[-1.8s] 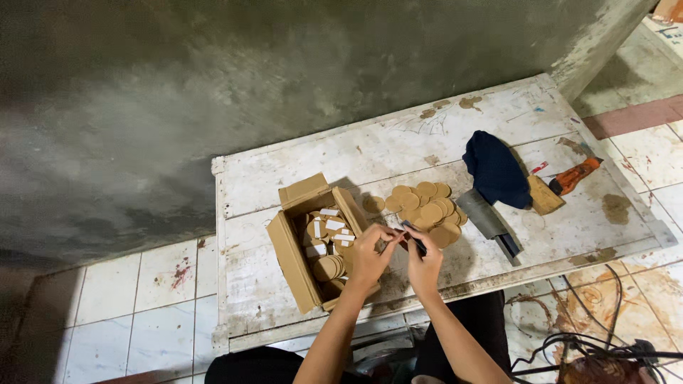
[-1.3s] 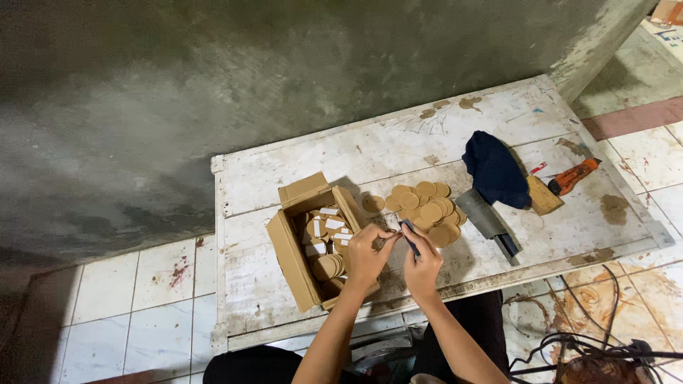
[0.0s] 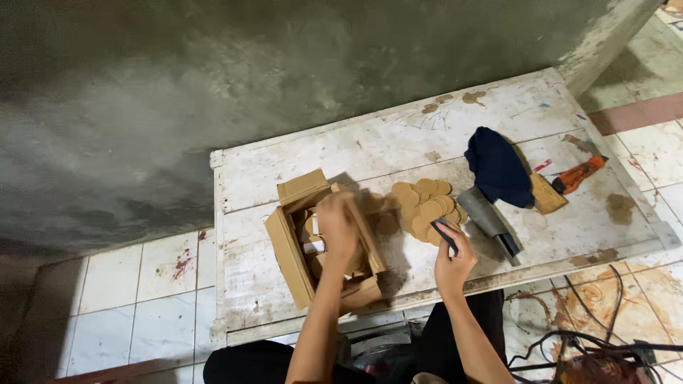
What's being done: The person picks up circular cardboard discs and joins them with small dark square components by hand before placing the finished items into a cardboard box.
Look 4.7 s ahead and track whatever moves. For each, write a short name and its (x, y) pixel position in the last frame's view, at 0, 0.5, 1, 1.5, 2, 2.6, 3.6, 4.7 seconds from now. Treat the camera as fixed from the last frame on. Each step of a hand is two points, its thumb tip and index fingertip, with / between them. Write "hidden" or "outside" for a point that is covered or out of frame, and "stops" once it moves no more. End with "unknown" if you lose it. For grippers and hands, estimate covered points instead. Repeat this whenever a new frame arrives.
dark folded sandpaper strip: (445, 238) (431, 238) (425, 233) (416, 229) (410, 230) (418, 230) (415, 240) (414, 241)
round brown cardboard disc: hidden (316, 220) (402, 230) (395, 232) stops
left hand: (348, 211)/(348, 200) (326, 232)/(325, 216) (404, 229)/(401, 225) (400, 231)/(399, 229) (398, 234)/(398, 231) (398, 232)/(398, 231) (401, 236)/(398, 236) (400, 232)/(394, 238)
right hand: (445, 233)/(436, 224) (429, 235)/(419, 227) (424, 233)/(414, 218) (419, 238)/(405, 222) (417, 240)/(399, 225) (423, 238)/(406, 223) (411, 236)/(401, 224) (417, 238)/(405, 224)

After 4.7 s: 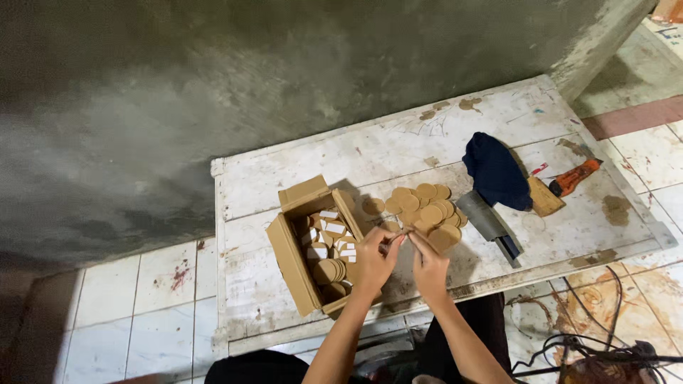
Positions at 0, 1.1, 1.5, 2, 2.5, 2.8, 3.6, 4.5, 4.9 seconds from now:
right hand: (419, 241)/(407, 228) (417, 242)/(412, 229) (414, 242)/(399, 231) (420, 244)/(406, 228) (423, 244)/(413, 232) (416, 247)/(402, 234) (415, 245)/(395, 232) (413, 247)/(401, 230) (404, 243)/(403, 224)

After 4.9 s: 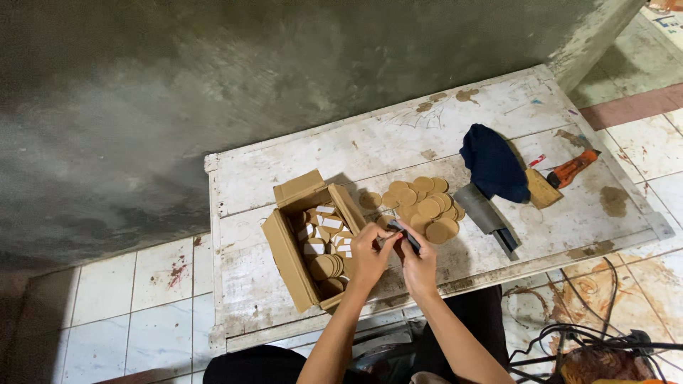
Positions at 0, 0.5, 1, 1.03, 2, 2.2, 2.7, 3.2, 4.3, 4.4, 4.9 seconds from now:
right hand: (400, 238)/(399, 219) (399, 242)/(400, 225) (413, 244)/(398, 224) (414, 245)/(400, 225) (416, 243)/(410, 224) (411, 244)/(398, 226) stops

